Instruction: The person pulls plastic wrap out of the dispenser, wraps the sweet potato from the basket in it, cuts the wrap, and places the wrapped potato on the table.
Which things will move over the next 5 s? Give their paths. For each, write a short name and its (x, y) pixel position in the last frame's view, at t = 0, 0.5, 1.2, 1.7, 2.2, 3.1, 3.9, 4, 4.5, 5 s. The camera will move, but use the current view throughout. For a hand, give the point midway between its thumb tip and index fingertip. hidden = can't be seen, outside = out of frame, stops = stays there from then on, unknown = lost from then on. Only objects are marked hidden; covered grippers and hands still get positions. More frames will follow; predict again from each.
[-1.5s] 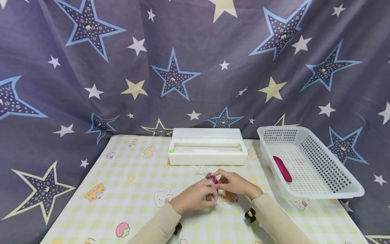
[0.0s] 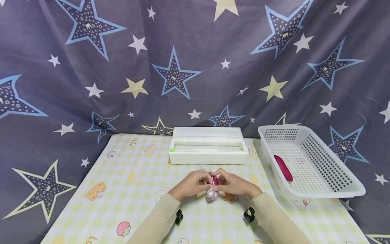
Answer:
left hand: (206, 185) (206, 193) (205, 187) (206, 187) (206, 186) (205, 179) (209, 174) stops

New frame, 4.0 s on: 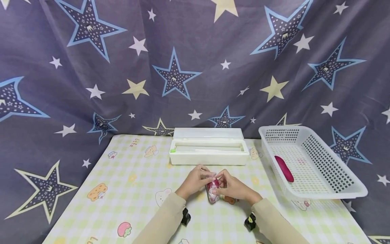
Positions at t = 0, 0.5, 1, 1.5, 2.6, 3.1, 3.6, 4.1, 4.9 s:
purple sweet potato in plastic wrap: (213, 189) (213, 189) (213, 190) (213, 188) (213, 187) (211, 184) (210, 183) (210, 181) (212, 174)
left hand: (210, 175) (211, 178) (208, 177) (208, 176) (212, 180) (209, 182) (205, 179) (202, 174) (201, 167)
right hand: (210, 183) (211, 184) (209, 179) (208, 179) (211, 182) (213, 179) (211, 175) (209, 178) (212, 170)

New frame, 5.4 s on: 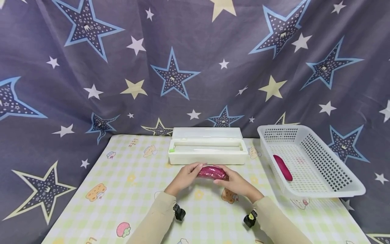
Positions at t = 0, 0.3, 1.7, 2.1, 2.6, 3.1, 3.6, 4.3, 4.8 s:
purple sweet potato in plastic wrap: (211, 173) (212, 171) (197, 172) (183, 173) (168, 171) (160, 167) (153, 164) (150, 163) (149, 163)
left hand: (199, 163) (203, 165) (191, 170) (178, 172) (160, 170) (147, 164) (139, 160) (137, 160) (136, 161)
right hand: (208, 172) (210, 171) (195, 171) (183, 173) (174, 170) (166, 167) (160, 167) (156, 168) (155, 169)

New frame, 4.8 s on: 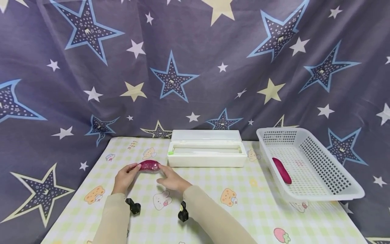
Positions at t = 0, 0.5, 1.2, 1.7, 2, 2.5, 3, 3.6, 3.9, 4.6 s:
left hand: (135, 163) (132, 162) (137, 159) (153, 155) (164, 153) (172, 152) stops
right hand: (154, 171) (156, 170) (170, 169) (188, 164) (202, 161) (226, 154) (234, 152) stops

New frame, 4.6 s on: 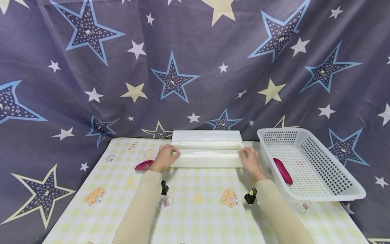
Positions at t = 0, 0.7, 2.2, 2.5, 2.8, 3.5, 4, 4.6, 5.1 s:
clear plastic wrap sheet: (209, 152) (210, 148) (210, 143) (211, 141) (211, 139) (211, 137) (212, 135) (212, 133) (213, 131)
left hand: (175, 152) (175, 145) (171, 139) (170, 134) (170, 132) (168, 129) (167, 125) (165, 121) (163, 117)
right hand: (234, 150) (237, 145) (242, 139) (244, 136) (246, 133) (248, 130) (251, 125) (255, 121) (258, 118)

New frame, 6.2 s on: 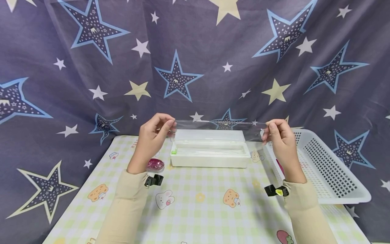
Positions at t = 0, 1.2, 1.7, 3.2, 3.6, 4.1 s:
clear plastic wrap sheet: (216, 135) (215, 150) (212, 158) (209, 178) (210, 183) (209, 187)
left hand: (169, 122) (170, 138) (170, 148) (171, 186) (172, 192) (171, 201)
right hand: (261, 125) (253, 140) (249, 149) (239, 188) (238, 196) (236, 201)

